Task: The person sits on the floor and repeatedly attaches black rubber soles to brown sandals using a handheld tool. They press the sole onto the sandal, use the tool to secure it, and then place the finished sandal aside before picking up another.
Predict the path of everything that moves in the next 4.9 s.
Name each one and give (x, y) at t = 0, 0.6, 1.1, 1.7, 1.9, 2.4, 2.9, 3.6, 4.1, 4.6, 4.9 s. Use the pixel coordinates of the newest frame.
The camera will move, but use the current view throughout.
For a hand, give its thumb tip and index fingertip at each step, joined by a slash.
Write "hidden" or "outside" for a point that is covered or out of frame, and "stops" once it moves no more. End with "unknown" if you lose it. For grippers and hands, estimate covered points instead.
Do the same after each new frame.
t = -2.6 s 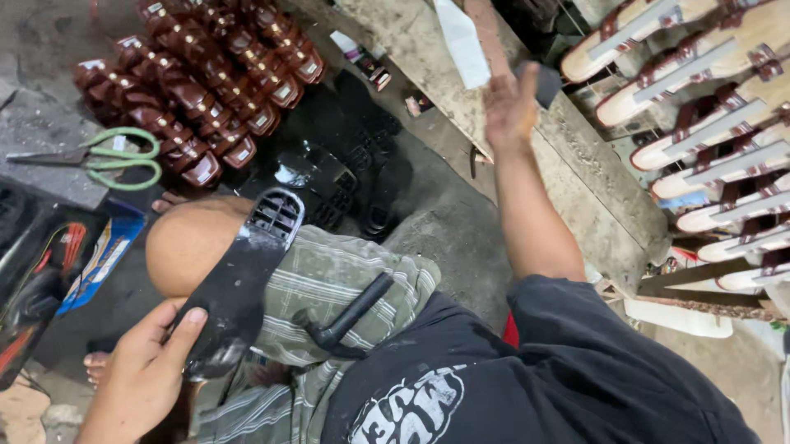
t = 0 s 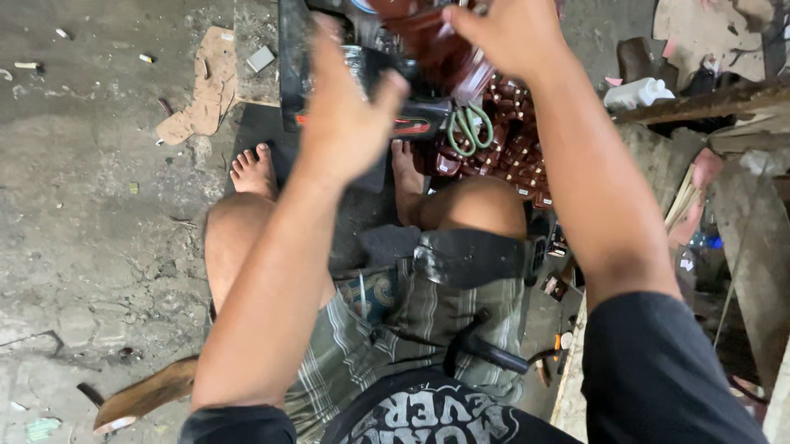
black rubber sole: (459, 257) (459, 257) (466, 236) (501, 363) (483, 375) (471, 368) (457, 377) (408, 338) (461, 314) (468, 319) (471, 313)
brown strappy sandal: (434, 43) (436, 255) (452, 319) (453, 330) (454, 337) (453, 370) (450, 321) (462, 311) (466, 289) (468, 293) (474, 301)
left hand: (398, 83)/(323, 19) (452, 198)/(447, 161) (445, 265)/(446, 237) (424, 296)/(438, 256) (426, 331)/(453, 276) (444, 355)/(472, 294) (481, 372)/(466, 304) (400, 329)/(388, 280) (426, 399)/(417, 323) (453, 346)/(445, 317) (462, 350)/(432, 315)
right hand: (451, 34)/(459, 19) (468, 332)/(449, 327) (538, 248)/(537, 246) (517, 334)/(516, 293) (504, 356)/(491, 314) (490, 351)/(484, 311) (483, 363)/(476, 321) (487, 405)/(476, 354) (517, 303)/(519, 285) (505, 313)/(511, 290) (520, 313)/(533, 300)

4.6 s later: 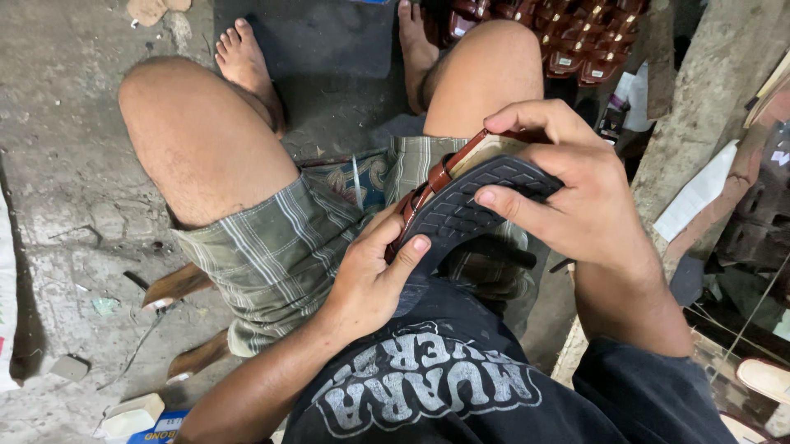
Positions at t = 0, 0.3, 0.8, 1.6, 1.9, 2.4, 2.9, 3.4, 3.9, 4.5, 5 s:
black rubber sole: (463, 216) (464, 211) (448, 244) (485, 246) (493, 227) (475, 237) (463, 156) (432, 132) (522, 145) (510, 159) hidden
brown strappy sandal: (444, 176) (441, 183) (428, 207) (445, 199) (440, 188) (449, 169) (412, 196) (343, 180) (463, 184) (451, 177) (583, 315)
left hand: (425, 241)/(424, 210) (426, 244)/(395, 203) (421, 251)/(396, 197) (416, 235)/(415, 202) (412, 211)/(413, 184) (430, 170)/(424, 159) (363, 166)/(340, 125) (468, 194)/(475, 178) (457, 187)/(455, 175) (450, 179)/(445, 164) (553, 316)/(559, 262)
right hand: (485, 199)/(496, 168) (499, 196)/(519, 178) (466, 228)/(487, 208) (490, 221)/(506, 208) (479, 196)/(488, 186) (467, 182)/(494, 134) (471, 203)/(491, 165) (472, 196)/(487, 164) (499, 197)/(494, 163) (513, 186)/(500, 154) (600, 340)/(631, 268)

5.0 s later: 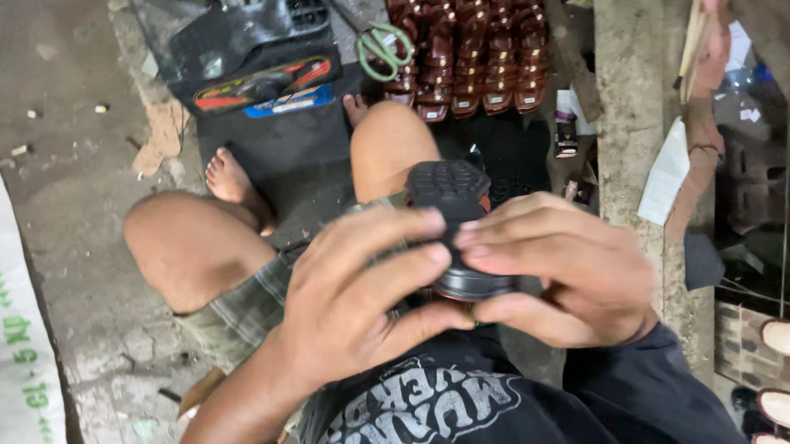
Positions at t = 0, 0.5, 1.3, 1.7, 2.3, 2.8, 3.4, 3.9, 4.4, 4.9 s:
black rubber sole: (454, 222) (377, 247) (375, 195) (370, 199) (359, 212) hidden hidden hidden hidden (342, 291)
brown strappy sandal: (463, 296) (403, 272) (402, 245) (396, 252) (344, 171) (337, 227) (338, 265) (333, 283) (331, 274) (320, 290)
black-handled hammer tool: hidden hidden hidden hidden (437, 296) (465, 288) (465, 288) (465, 288) (465, 288) (420, 280)
left hand: (448, 304)/(421, 257) (358, 306)/(318, 267) (365, 254)/(333, 236) (339, 272)/(341, 243) (268, 230)/(279, 210) (342, 253)/(327, 217) (314, 291)/(311, 234) (291, 292)/(296, 238) (291, 245)/(276, 201) (344, 282)/(280, 203)
right hand: (488, 314)/(487, 247) (401, 287)/(386, 236) (370, 256)/(364, 237) (369, 267)/(376, 249) (382, 311)/(376, 264) (367, 268)/(361, 244) (367, 307)/(361, 273) (369, 325)/(358, 288) (371, 309)/(360, 270) (438, 294)/(393, 272)

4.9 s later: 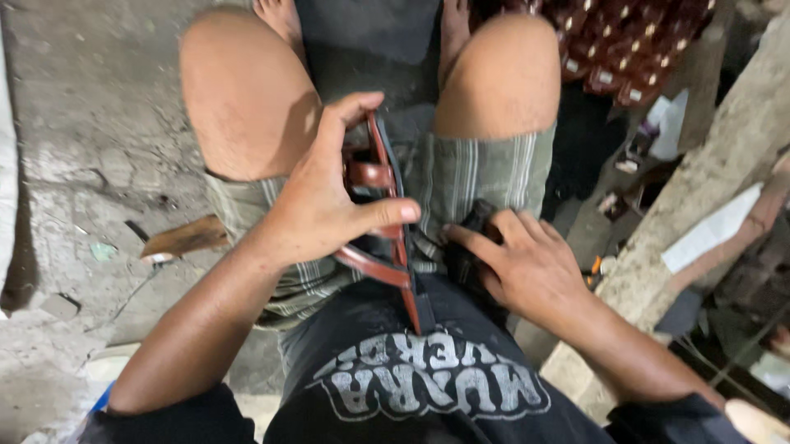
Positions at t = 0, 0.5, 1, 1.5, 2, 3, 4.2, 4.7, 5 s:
black rubber sole: (405, 228) (423, 213) (427, 207) (422, 207) (429, 218) (435, 217) (448, 188) (458, 195) (452, 192)
brown strappy sandal: (380, 216) (404, 202) (409, 197) (403, 199) (406, 211) (407, 216) (423, 190) (436, 200) (429, 200)
black-handled hammer tool: (475, 244) (503, 284) (486, 301) (487, 276) (499, 257) (521, 256) (530, 245) (562, 237) (550, 241)
left hand: (413, 219)/(371, 91) (408, 278)/(416, 124) (416, 284)/(424, 131) (410, 276)/(424, 136) (412, 254)/(431, 154) (426, 259)/(418, 145) (440, 237)/(439, 134) (457, 238)/(460, 156) (450, 225)/(446, 163)
right hand: (485, 265)/(454, 225) (462, 285)/(457, 263) (439, 289)/(442, 276) (440, 279)/(439, 267) (452, 266)/(450, 249) (467, 269)/(464, 254) (480, 250)/(484, 231) (493, 250)/(496, 234) (491, 242)/(495, 229)

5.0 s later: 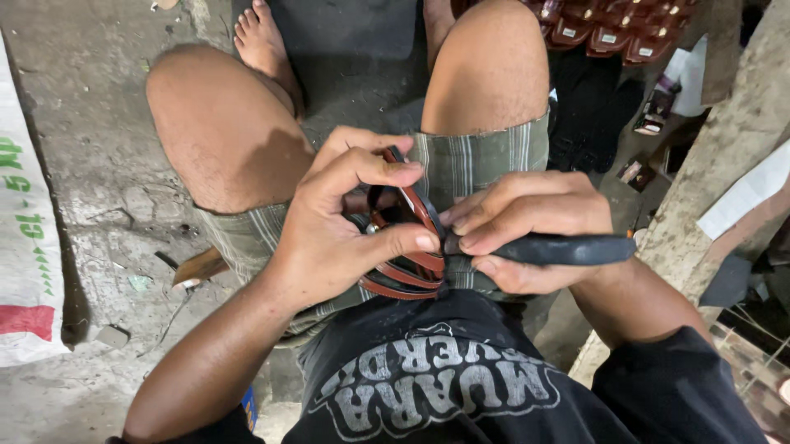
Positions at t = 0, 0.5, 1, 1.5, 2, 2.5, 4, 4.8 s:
black rubber sole: (428, 210) (431, 214) (426, 202) (398, 176) (399, 186) (425, 225) (415, 262) (403, 229)
brown strappy sandal: (405, 222) (411, 233) (400, 217) (377, 192) (378, 198) (398, 222) (395, 256) (385, 229)
black-handled hammer tool: (541, 249) (551, 246) (562, 255) (497, 220) (497, 224) (523, 236) (515, 293) (504, 289)
left hand: (430, 244)/(418, 181) (435, 243)/(425, 197) (426, 257)/(417, 137) (410, 236)/(376, 97) (406, 225)/(370, 99) (421, 248)/(432, 165) (431, 320)/(428, 251) (429, 333)/(441, 238)
right hand: (477, 257)/(479, 243) (484, 261)/(483, 244) (485, 264)/(483, 242) (450, 226)/(448, 211) (443, 227)/(444, 213) (471, 252)/(467, 233) (462, 315)/(458, 305) (465, 316)/(461, 304)

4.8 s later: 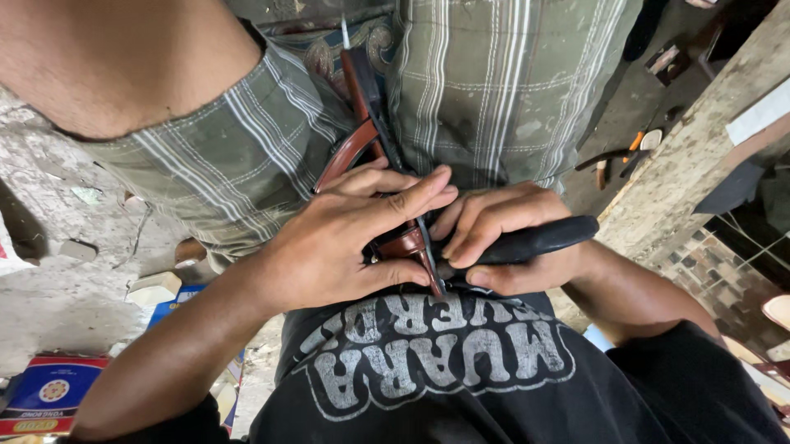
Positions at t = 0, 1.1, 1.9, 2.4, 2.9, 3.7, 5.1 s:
black rubber sole: (395, 160) (412, 159) (420, 148) (440, 161) (443, 185) (438, 189) (632, 114)
brown strappy sandal: (370, 160) (387, 156) (396, 154) (415, 174) (414, 198) (412, 201) (448, 61)
black-handled hammer tool: (521, 243) (532, 253) (543, 245) (555, 231) (542, 220) (553, 206) hidden
left hand: (422, 293)/(446, 175) (418, 260)/(412, 116) (424, 266)/(440, 162) (413, 237)/(398, 58) (426, 233)/(436, 103) (409, 196)/(392, 64) (588, 194)/outside
right hand: (469, 273)/(465, 259) (474, 266)/(477, 251) (472, 260)/(477, 248) (482, 255)/(482, 239) (467, 259)/(472, 246) (472, 225)/(474, 209) (611, 154)/(620, 100)

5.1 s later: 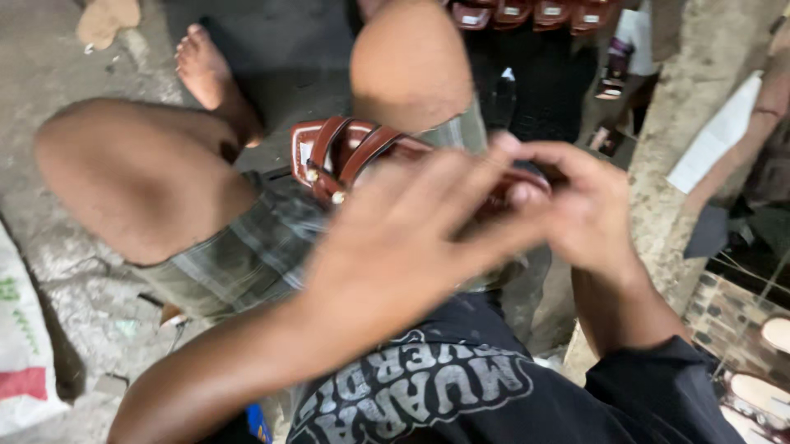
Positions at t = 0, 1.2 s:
brown strappy sandal: (383, 154) (350, 95)
left hand: (467, 229)/(554, 173) (195, 57)/(373, 25)
right hand: (516, 198)/(517, 158) (394, 187)/(379, 158)

